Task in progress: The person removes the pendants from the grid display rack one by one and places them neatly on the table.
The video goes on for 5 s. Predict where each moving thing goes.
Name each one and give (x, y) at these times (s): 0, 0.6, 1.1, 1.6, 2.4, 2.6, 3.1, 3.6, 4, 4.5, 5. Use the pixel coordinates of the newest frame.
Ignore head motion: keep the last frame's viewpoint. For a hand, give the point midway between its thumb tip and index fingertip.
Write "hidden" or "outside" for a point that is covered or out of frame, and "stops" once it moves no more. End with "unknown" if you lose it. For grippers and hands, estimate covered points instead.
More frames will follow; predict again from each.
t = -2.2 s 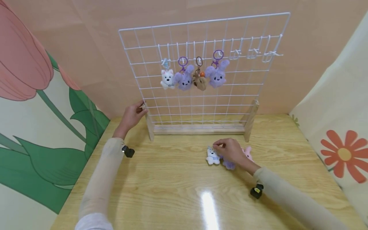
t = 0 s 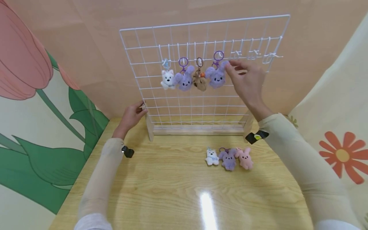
purple plush bunny keychain: (217, 77) (217, 77) (217, 77) (217, 77) (217, 81) (220, 82) (220, 82) (220, 91) (218, 100) (217, 112) (214, 124)
right hand: (233, 62) (230, 57) (228, 57) (228, 58) (231, 60) (233, 62) (236, 62) (233, 73) (231, 84) (228, 98) (226, 113)

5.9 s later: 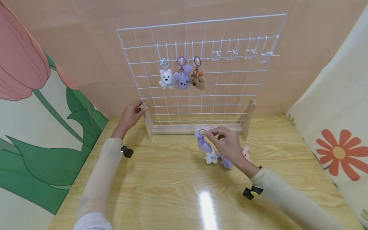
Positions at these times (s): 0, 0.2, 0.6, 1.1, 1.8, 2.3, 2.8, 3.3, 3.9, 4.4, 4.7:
purple plush bunny keychain: (204, 144) (202, 150) (200, 156) (198, 159) (196, 156) stops
right hand: (214, 134) (212, 140) (209, 148) (207, 151) (205, 147) (205, 145) (205, 144) (204, 146) (207, 140) (207, 125) (209, 111)

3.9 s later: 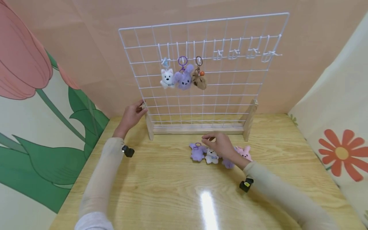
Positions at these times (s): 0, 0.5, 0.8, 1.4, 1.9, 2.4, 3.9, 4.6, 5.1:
brown plush capybara keychain: (199, 80) (199, 80) (199, 80) (199, 80) (199, 80) (199, 80) (201, 87) (198, 99) (196, 111)
right hand: (209, 140) (209, 125) (210, 111) (214, 82) (209, 67) (205, 65) (210, 68) (207, 82) (204, 95)

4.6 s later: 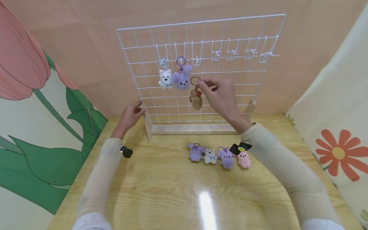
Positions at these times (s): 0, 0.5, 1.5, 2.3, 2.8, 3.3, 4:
brown plush capybara keychain: (196, 100) (194, 111) (189, 130) (183, 146) (181, 156) (182, 163) (181, 159)
right hand: (205, 83) (202, 95) (196, 119) (193, 137) (190, 148) (189, 154) (189, 146)

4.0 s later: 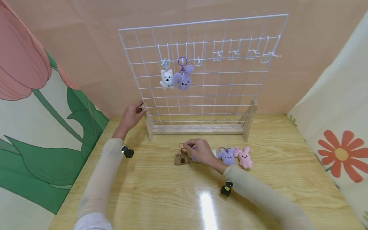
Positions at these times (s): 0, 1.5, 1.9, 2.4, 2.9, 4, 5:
right hand: (191, 147) (189, 146) (191, 141) (192, 125) (195, 101) (197, 65) (192, 63)

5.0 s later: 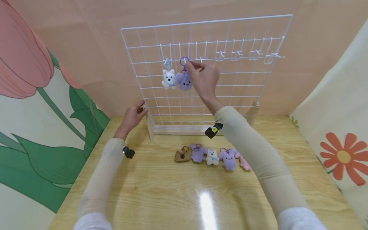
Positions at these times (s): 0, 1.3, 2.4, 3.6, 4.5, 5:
purple plush bunny keychain: (185, 81) (185, 83) (184, 95) (177, 126) (173, 138) (170, 145)
right hand: (194, 63) (195, 65) (194, 77) (186, 112) (180, 128) (176, 136)

